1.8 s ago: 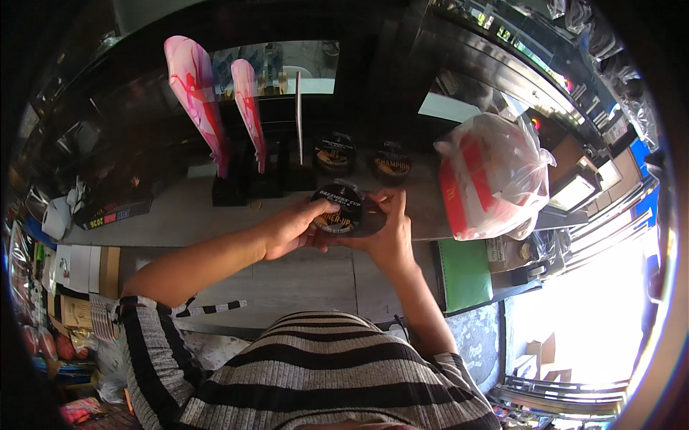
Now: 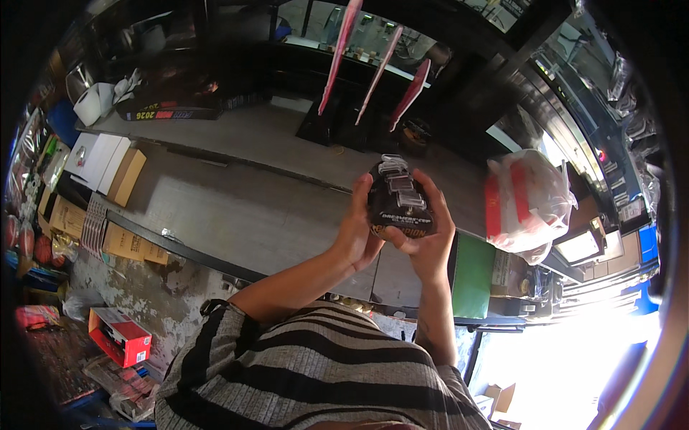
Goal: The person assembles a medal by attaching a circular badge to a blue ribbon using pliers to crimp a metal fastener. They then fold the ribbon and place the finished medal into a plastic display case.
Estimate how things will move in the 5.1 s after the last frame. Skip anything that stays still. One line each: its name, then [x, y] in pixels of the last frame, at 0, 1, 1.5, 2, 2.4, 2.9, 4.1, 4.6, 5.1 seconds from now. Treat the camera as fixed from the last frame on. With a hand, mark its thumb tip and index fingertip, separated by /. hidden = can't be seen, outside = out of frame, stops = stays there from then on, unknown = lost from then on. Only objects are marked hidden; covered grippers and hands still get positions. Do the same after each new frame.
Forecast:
stack of round black runner-up badges: [392, 183] [373, 191] [380, 183] [416, 183] [411, 178] [427, 167] [442, 180] [436, 179] [434, 178]
stack of round black champion badges: [403, 213] [379, 241] [409, 230] [475, 206] [469, 197] [479, 202] hidden hidden hidden
left hand: [360, 176]/[385, 177] [345, 197]/[358, 177] [340, 181]/[384, 176] [412, 157]/[414, 159] [433, 163]/[407, 158] [415, 140]/[417, 156] [458, 201]/[457, 152] [448, 200]/[452, 155] [441, 202]/[446, 152]
right hand: [381, 233]/[414, 175] [359, 272]/[404, 217] [391, 254]/[419, 209] [477, 211]/[477, 192] [451, 196]/[477, 189] [482, 206]/[481, 188] [426, 197]/[451, 169] [419, 199]/[455, 165] [420, 203]/[453, 166]

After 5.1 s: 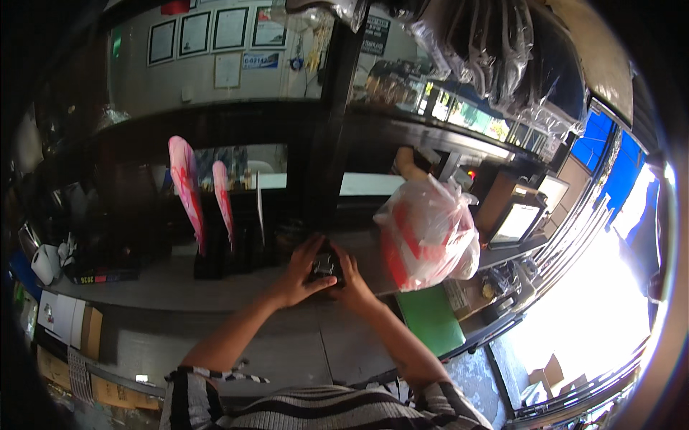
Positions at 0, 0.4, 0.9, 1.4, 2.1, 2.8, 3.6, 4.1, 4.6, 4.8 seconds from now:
stack of round black runner-up badges: [322, 264] [313, 355] [303, 376] [312, 378] [302, 374] [292, 260] [314, 247] [320, 252] [318, 247] [314, 243]
stack of round black and gold badges: [290, 233] [290, 233] [290, 233] [295, 237] [310, 237] [355, 259] [341, 254] stops
left hand: [335, 282]/[322, 237] [322, 370]/[313, 330] [302, 373]/[309, 355] [312, 376]/[318, 355] [297, 369]/[304, 359] [284, 252]/[282, 242] [330, 246]/[303, 235] [329, 252]/[299, 233] [314, 250]/[302, 227] [315, 245]/[298, 223]
right hand: [325, 290]/[335, 244] [313, 381]/[306, 332] [306, 224]/[318, 237] [300, 230]/[310, 233] [317, 243]/[319, 224] [365, 261]/[359, 242] [359, 254]/[352, 240] [356, 254]/[350, 241] [348, 257]/[343, 239] [350, 255]/[338, 237]

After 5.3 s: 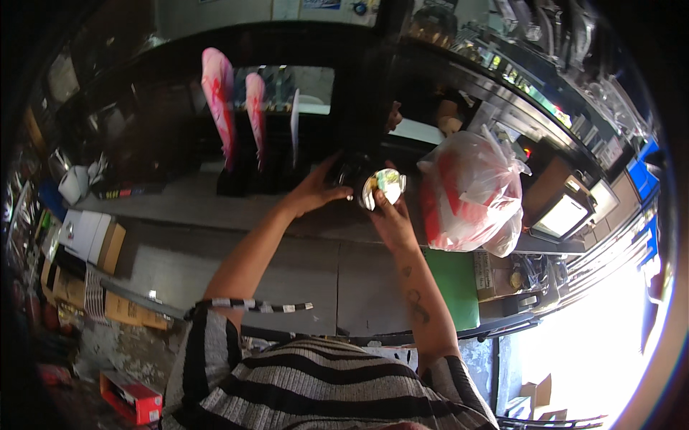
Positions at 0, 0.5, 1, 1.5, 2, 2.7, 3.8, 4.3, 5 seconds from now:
stack of round black runner-up badges: [350, 174] [343, 171] [343, 182] [346, 188] [344, 188] [343, 187] [361, 410] outside [557, 363]
stack of round black and gold badges: [382, 188] [366, 198] [359, 208] hidden hidden hidden hidden hidden hidden
left hand: [352, 194]/[339, 153] [337, 200]/[347, 145] [325, 210]/[350, 145] [356, 184]/[345, 155] [341, 183]/[345, 154] [328, 231]/[346, 151] [357, 418]/[362, 389] outside [553, 363]/[555, 362]
right hand: [380, 193]/[386, 164] [355, 212]/[370, 173] [356, 229]/[359, 191] [340, 238]/[364, 201] [331, 222]/[354, 155] [337, 223]/[347, 159] [355, 418]/[346, 397] outside [562, 361]/[559, 360]

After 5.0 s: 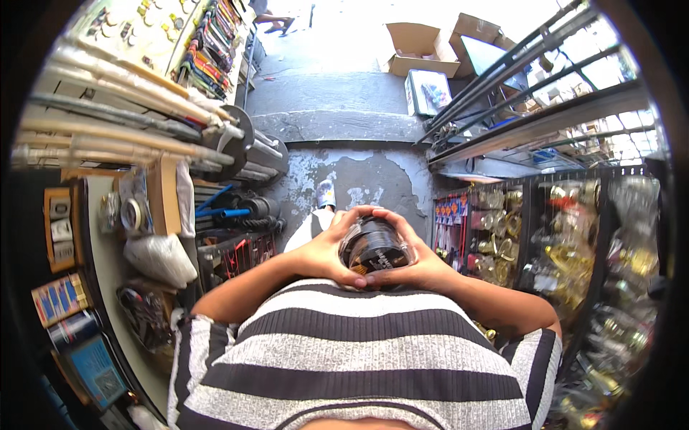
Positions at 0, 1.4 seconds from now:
stack of round black runner-up badges: [375, 247] outside
left hand: [361, 289]/[375, 212] outside/[442, 6]
right hand: [370, 280]/[377, 210] [516, 69]/[532, 83]

